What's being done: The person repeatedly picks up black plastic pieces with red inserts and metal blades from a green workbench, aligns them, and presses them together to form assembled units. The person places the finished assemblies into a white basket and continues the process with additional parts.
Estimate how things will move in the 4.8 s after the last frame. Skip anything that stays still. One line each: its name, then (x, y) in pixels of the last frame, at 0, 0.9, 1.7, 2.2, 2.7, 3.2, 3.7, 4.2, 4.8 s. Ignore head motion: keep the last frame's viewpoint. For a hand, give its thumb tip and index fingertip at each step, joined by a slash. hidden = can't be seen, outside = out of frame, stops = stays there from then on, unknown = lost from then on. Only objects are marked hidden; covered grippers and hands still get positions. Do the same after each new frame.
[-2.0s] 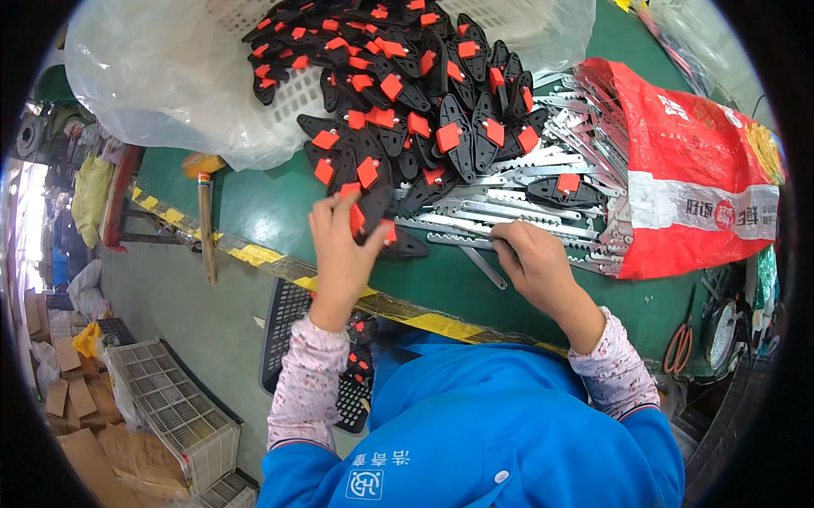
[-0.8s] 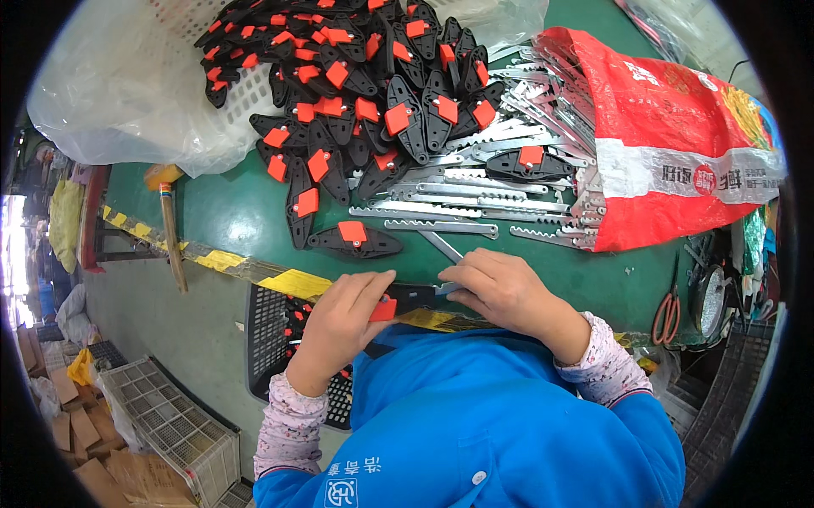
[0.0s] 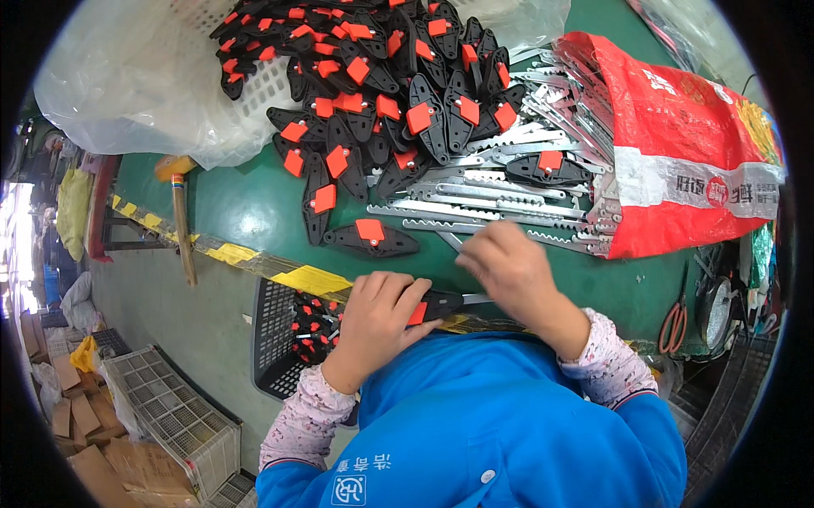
black plastic piece with red insert: (370, 237) (377, 276) (391, 285) (376, 289) stops
black plastic piece with red insert: (318, 198) (318, 198) (318, 198) (312, 197) (321, 223) (344, 239) (373, 268) (340, 258) (359, 252)
black plastic piece with red insert: (343, 160) (343, 160) (343, 160) (343, 160) (343, 160) (343, 160) (343, 160) (343, 160) (349, 225)
notched metal blade: (449, 227) (451, 259) (444, 277) stops
notched metal blade: (452, 241) (452, 241) (452, 241) (443, 260) (453, 236) (440, 234) (432, 262) (409, 251) (409, 252)
notched metal blade: hidden (430, 220) (430, 220) (430, 220) (430, 220) (430, 220) (430, 220) (417, 232) (445, 218)
left hand: (431, 322)/(424, 285) (386, 286)/(377, 241) (403, 300)/(400, 253) (326, 213)/(297, 189) (320, 238)/(305, 207) (348, 270)/(337, 221) (375, 298)/(375, 245) (353, 267)/(346, 232) (342, 232)/(330, 211)
right hand: (458, 266)/(469, 254) (480, 260)/(474, 240) (444, 286)/(449, 268) (482, 257)/(481, 249) (482, 250)/(480, 236) (459, 248)/(458, 232) (437, 278)/(435, 256) (444, 243)/(446, 233) (457, 240)/(458, 221)

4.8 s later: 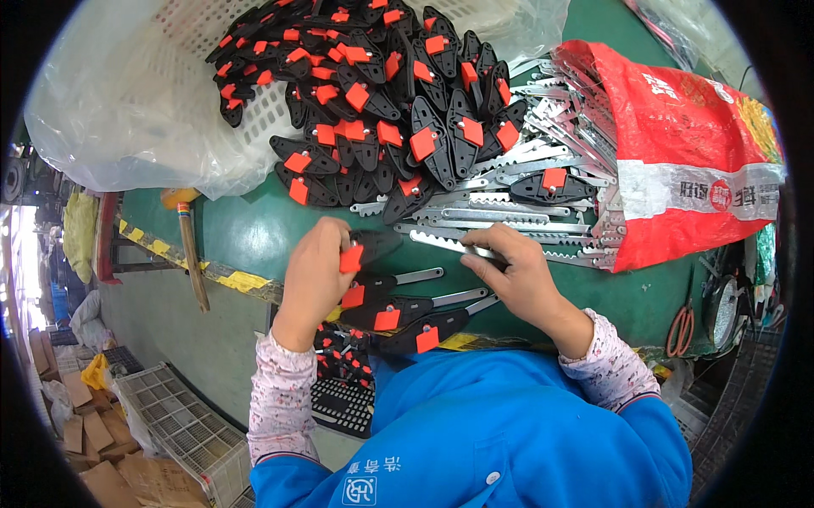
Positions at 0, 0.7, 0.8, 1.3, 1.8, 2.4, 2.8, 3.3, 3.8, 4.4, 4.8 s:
black plastic piece with red insert: (426, 333) (426, 333) (426, 333) (426, 333) (426, 333) (426, 333) (426, 333) (361, 361) hidden hidden hidden
black plastic piece with red insert: (357, 253) (385, 280) (376, 282) hidden hidden hidden (340, 259) hidden hidden hidden hidden
black plastic piece with red insert: (408, 196) (408, 196) (408, 196) (359, 271) (364, 254) (381, 264) (396, 286) hidden hidden hidden hidden
black plastic piece with red insert: (303, 157) (303, 157) (303, 157) (303, 157) (303, 157) (303, 157) (303, 157) (303, 157) (301, 158) (349, 276) (360, 288)
black plastic piece with red insert: (305, 188) (305, 188) (305, 188) (305, 188) (305, 188) (305, 188) (305, 188) (305, 188) (307, 192) (308, 234) (310, 271)
notched metal blade: (452, 245) hidden hidden hidden (414, 261) (414, 261) (414, 261) hidden hidden hidden hidden
notched metal blade: hidden hidden hidden (466, 224) (457, 225) (434, 251) hidden hidden hidden hidden hidden
notched metal blade: hidden hidden hidden hidden hidden hidden hidden hidden (414, 224) (408, 247) (422, 260)
left hand: (351, 257)/(338, 239) (388, 298)/(390, 251) (386, 294)/(384, 248) (360, 269)/(365, 216) (378, 274)/(362, 214) (378, 285)/(379, 234) (401, 309)/(397, 252) (347, 302)/(334, 301) (303, 206)/(295, 171) (376, 287)/(340, 249) (379, 302)/(360, 261)
right hand: (464, 262)/(465, 243) (425, 287)/(413, 259) (413, 286)/(401, 258) (396, 299)/(372, 275) (475, 214)/(476, 206) (430, 260)/(434, 242) (430, 305)/(424, 265) (390, 341)/(386, 319) (440, 233)/(437, 225) (421, 250)/(420, 235) (433, 266)/(432, 254)

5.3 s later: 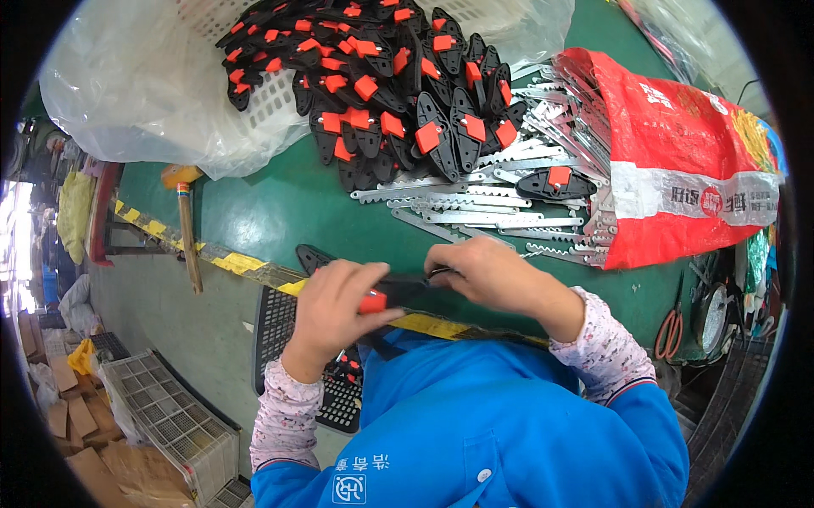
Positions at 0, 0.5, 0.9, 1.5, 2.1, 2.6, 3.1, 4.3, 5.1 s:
black plastic piece with red insert: (379, 295) (378, 300) (392, 310) (435, 317) (431, 323) stops
black plastic piece with red insert: (318, 264) (318, 264) (318, 264) (318, 264) (318, 264) (374, 279) (373, 284) (434, 287) hidden
black plastic piece with red insert: (557, 184) (557, 184) (557, 184) (557, 184) (557, 184) (557, 184) (557, 184) (557, 184) (429, 279)
notched metal blade: (434, 276) (438, 278) (456, 289) (488, 304) (494, 312) stops
notched metal blade: hidden hidden hidden (480, 264) (479, 266) (451, 268) (457, 263) (490, 275) hidden
left hand: (393, 311)/(381, 266) (390, 314)/(379, 271) (398, 321)/(399, 279) (443, 331)/(442, 290) (447, 320)/(421, 284) (365, 284)/(357, 261) (382, 291)/(375, 247) (435, 310)/(440, 257) (415, 295)/(425, 234)
right hand: (436, 281)/(436, 269) (461, 279)/(460, 269) (467, 283)/(461, 272) (478, 275)/(475, 263) (477, 271)/(474, 257) (474, 258)/(475, 251) (512, 261)/(489, 255) (493, 281)/(478, 270) (443, 283)/(431, 255)

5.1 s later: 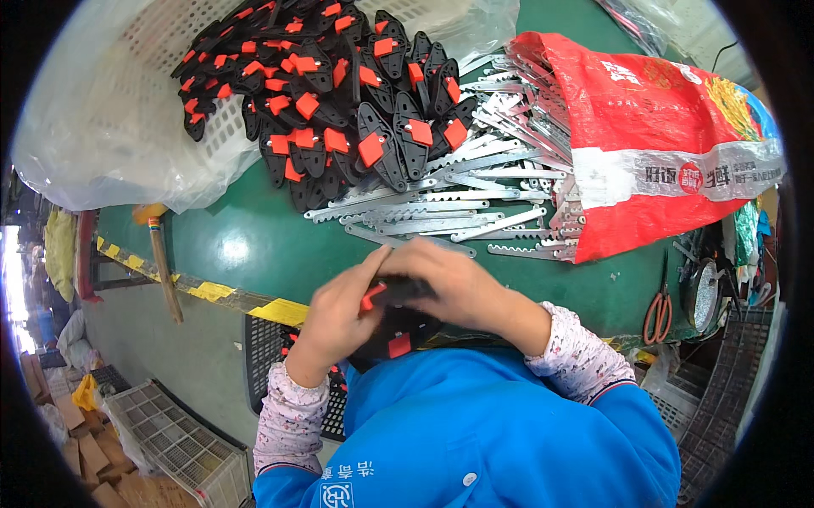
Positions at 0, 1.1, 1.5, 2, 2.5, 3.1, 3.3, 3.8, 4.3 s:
black plastic piece with red insert: (384, 293) (326, 282) (334, 278) (336, 289) stops
black plastic piece with red insert: (379, 149) (379, 149) (379, 149) (379, 143) (331, 252) (315, 263) (327, 266) (348, 271) (337, 276)
notched metal blade: hidden (425, 225) (405, 251) (398, 272) stops
notched metal blade: hidden hidden hidden hidden (405, 226) (383, 234) (389, 247) (398, 258) (401, 270)
left hand: (381, 307)/(381, 246) (351, 297)/(328, 253) (362, 296)/(340, 252) (361, 300)/(347, 261) (342, 276)/(315, 229) (314, 286)/(304, 240) (329, 288)/(322, 241) (352, 295)/(342, 243) (354, 286)/(348, 256)
right hand: (405, 294)/(386, 268) (422, 225)/(431, 206) (396, 244)/(386, 252) (393, 189)/(392, 158) (419, 227)/(424, 216) (405, 234)/(405, 225) (402, 248)/(403, 237) (394, 275)/(402, 255) (416, 188)/(400, 161)

